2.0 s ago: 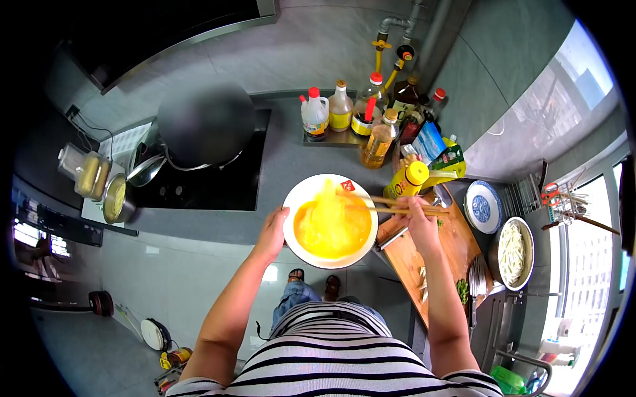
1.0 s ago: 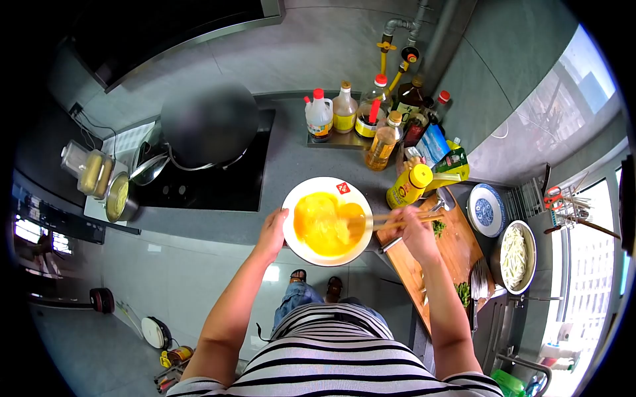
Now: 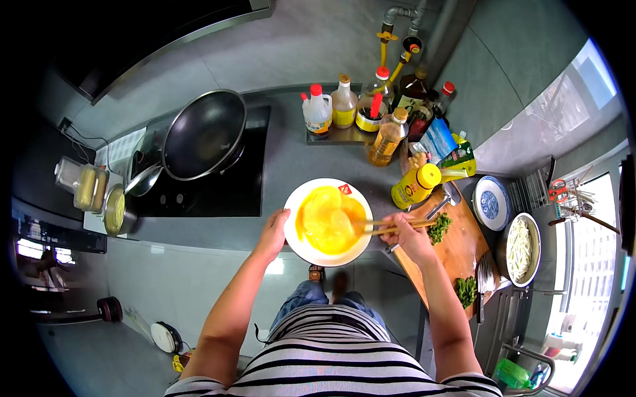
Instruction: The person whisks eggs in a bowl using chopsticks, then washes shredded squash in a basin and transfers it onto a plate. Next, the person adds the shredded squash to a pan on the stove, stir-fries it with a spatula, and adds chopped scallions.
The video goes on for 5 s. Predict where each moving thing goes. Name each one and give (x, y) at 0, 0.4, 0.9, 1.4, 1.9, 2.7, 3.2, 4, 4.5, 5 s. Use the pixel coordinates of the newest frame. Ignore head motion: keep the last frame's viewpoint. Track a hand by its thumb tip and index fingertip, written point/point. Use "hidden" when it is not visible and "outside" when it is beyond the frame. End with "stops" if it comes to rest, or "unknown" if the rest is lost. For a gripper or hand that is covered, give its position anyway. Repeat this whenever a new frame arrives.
white bowl of beaten eggs: (328, 222) (335, 209) (337, 201) stops
pair of wooden chopsticks: (388, 226) (377, 211) (375, 207) (371, 203) stops
shredded pale green squash: (519, 249) (519, 249) (519, 249) (519, 249) (519, 249) (514, 245) (523, 246) (543, 222) (503, 194) (494, 198)
left hand: (286, 208)/(295, 210) (301, 201)/(306, 197) (307, 194)/(313, 192) (350, 219)/(359, 201) (496, 252)/(503, 242) (520, 232)/(514, 228) (530, 240)/(527, 240) (549, 221)/(547, 219) (508, 193)/(505, 191) (499, 196)/(503, 189)
right hand: (403, 211)/(390, 215) (391, 207)/(380, 204) (376, 206)/(374, 203) (407, 234)/(403, 232) (509, 268)/(517, 262) (525, 241)/(523, 242) (531, 247)/(530, 247) (547, 226)/(547, 226) (510, 199)/(511, 199) (504, 203)/(510, 199)

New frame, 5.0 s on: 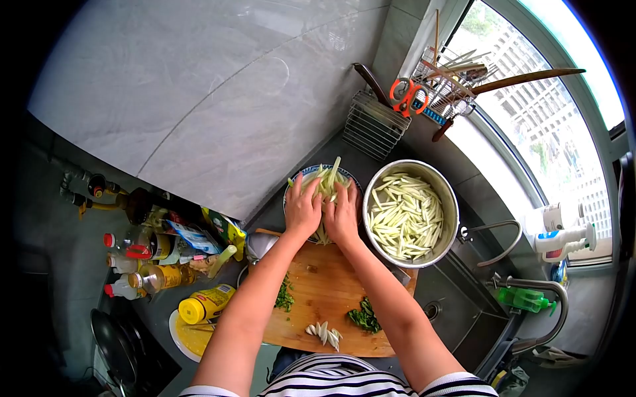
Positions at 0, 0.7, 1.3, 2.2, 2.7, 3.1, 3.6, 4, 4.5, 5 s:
left hand: (319, 196)/(317, 181) (331, 220)/(322, 182) (375, 208)/(387, 189) (406, 208)/(399, 210) (418, 200)/(416, 202) (346, 178)/(350, 183) (312, 189)/(313, 178) (311, 196)/(313, 176) (291, 213)/(275, 192) (289, 232)/(283, 214)
right hand: (330, 199)/(336, 184) (344, 172)/(341, 167) (399, 202)/(402, 190) (412, 211)/(406, 210) (425, 208)/(421, 206) (355, 188)/(356, 184) (320, 195)/(325, 183) (320, 205)/(327, 183) (324, 201)/(327, 177) (305, 221)/(297, 205)

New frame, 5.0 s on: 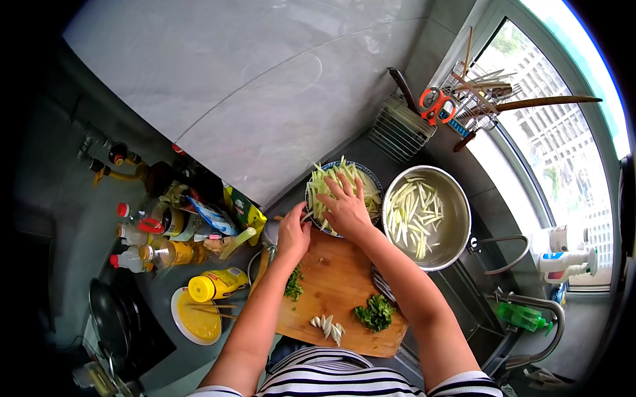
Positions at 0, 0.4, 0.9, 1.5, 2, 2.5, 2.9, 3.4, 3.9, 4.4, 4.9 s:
shredded pale green squash: (333, 193) (337, 194) (337, 194) (337, 194) (337, 194) (337, 194) (342, 199) stops
left hand: (309, 221)/(305, 204) (316, 203)/(315, 199) (398, 197)/(409, 186) (420, 213)/(412, 215) (428, 213)/(420, 218) (391, 182)/(384, 190) (351, 170)/(347, 171) (348, 182)/(352, 172) (394, 195)/(404, 185) (418, 221)/(415, 216) (397, 244)/(391, 241)
right hand: (326, 213)/(320, 196) (351, 213)/(350, 197) (424, 197)/(428, 184) (423, 215)/(421, 215) (429, 221)/(423, 221) (397, 193)/(394, 196) (358, 183)/(358, 176) (356, 210)/(353, 192) (415, 196)/(418, 190) (429, 221)/(430, 221) (400, 253)/(396, 245)

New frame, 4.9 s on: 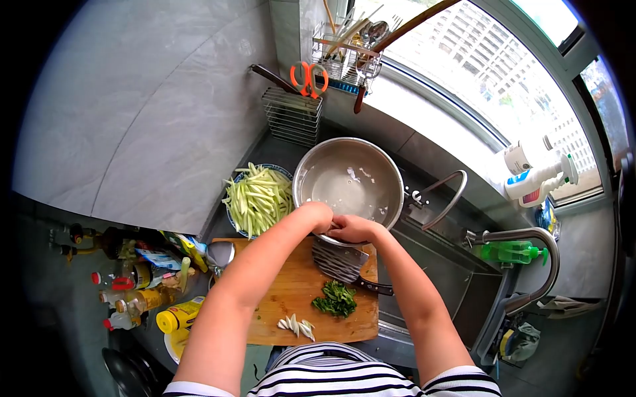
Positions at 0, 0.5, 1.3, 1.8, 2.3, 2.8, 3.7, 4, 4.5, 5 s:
left hand: (328, 227)/(324, 225) (337, 180)/(328, 192) (258, 173)/(263, 181) (233, 164)/(244, 166) (232, 158)/(242, 161) (213, 167)/(243, 159) (226, 170)/(246, 164) (224, 168)/(245, 158) (288, 192)/(293, 178) (261, 207)/(264, 196)
right hand: (330, 235)/(328, 227) (352, 208)/(350, 212) (316, 199)/(320, 202) (257, 193)/(262, 192) (260, 192)/(256, 187) (245, 192)/(243, 190) (254, 189)/(257, 183) (246, 198)/(248, 191) (332, 212)/(331, 196) (316, 198)/(317, 198)

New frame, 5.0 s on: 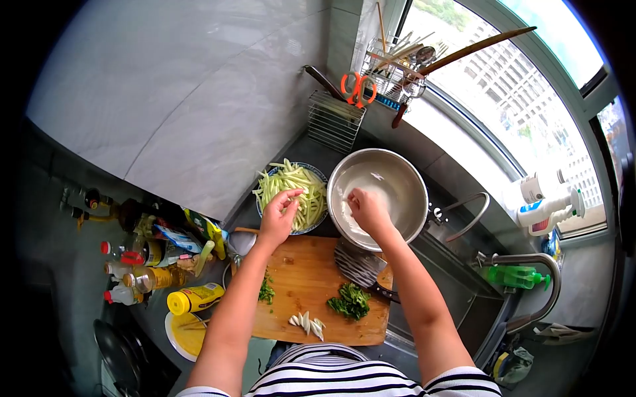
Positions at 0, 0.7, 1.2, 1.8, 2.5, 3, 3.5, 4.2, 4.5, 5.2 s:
stainless steel basin: (378, 199) (377, 200) (378, 198) (393, 234) (447, 312) (453, 309) stops
left hand: (297, 202)/(301, 192) (313, 229)/(317, 226) (353, 229)/(353, 221) (367, 272)/(370, 272) (441, 327)/(443, 292) (465, 333)/(485, 305) (468, 342)/(485, 315) (442, 329)/(439, 302) (354, 283)/(350, 266) (262, 212)/(262, 200)
right hand: (350, 201)/(351, 201) (364, 243)/(366, 251) (386, 240)/(388, 232) (406, 283)/(410, 272) (441, 342)/(435, 340) (433, 335)/(427, 331) (430, 337)/(429, 336) (444, 332)/(437, 330) (424, 298)/(417, 294) (323, 213)/(331, 190)

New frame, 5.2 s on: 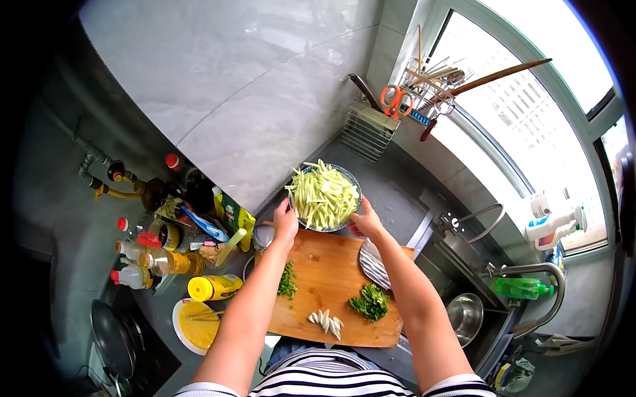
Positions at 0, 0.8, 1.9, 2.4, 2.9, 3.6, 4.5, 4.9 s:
blue-and-white patterned plate: (326, 198) (339, 214) (309, 267) (293, 269) (286, 267) (314, 298) outside outside
shredded pale green squash: (323, 196) (337, 212) (304, 268) (290, 268) (283, 266) (311, 298) outside outside
plain white plate: hidden (314, 193) (314, 193) (319, 194) (367, 188) stops
left hand: (293, 208)/(293, 197) (300, 223)/(298, 212) (266, 255)/(274, 248) (247, 268)/(258, 261) (242, 268)/(255, 261) (262, 297)/(272, 287) (365, 392)/(370, 385) outside
right hand: (353, 214)/(361, 194) (366, 235)/(375, 210) (305, 249)/(297, 238) (288, 214)/(284, 211) (291, 205)/(283, 205) (363, 262)/(363, 259) outside outside

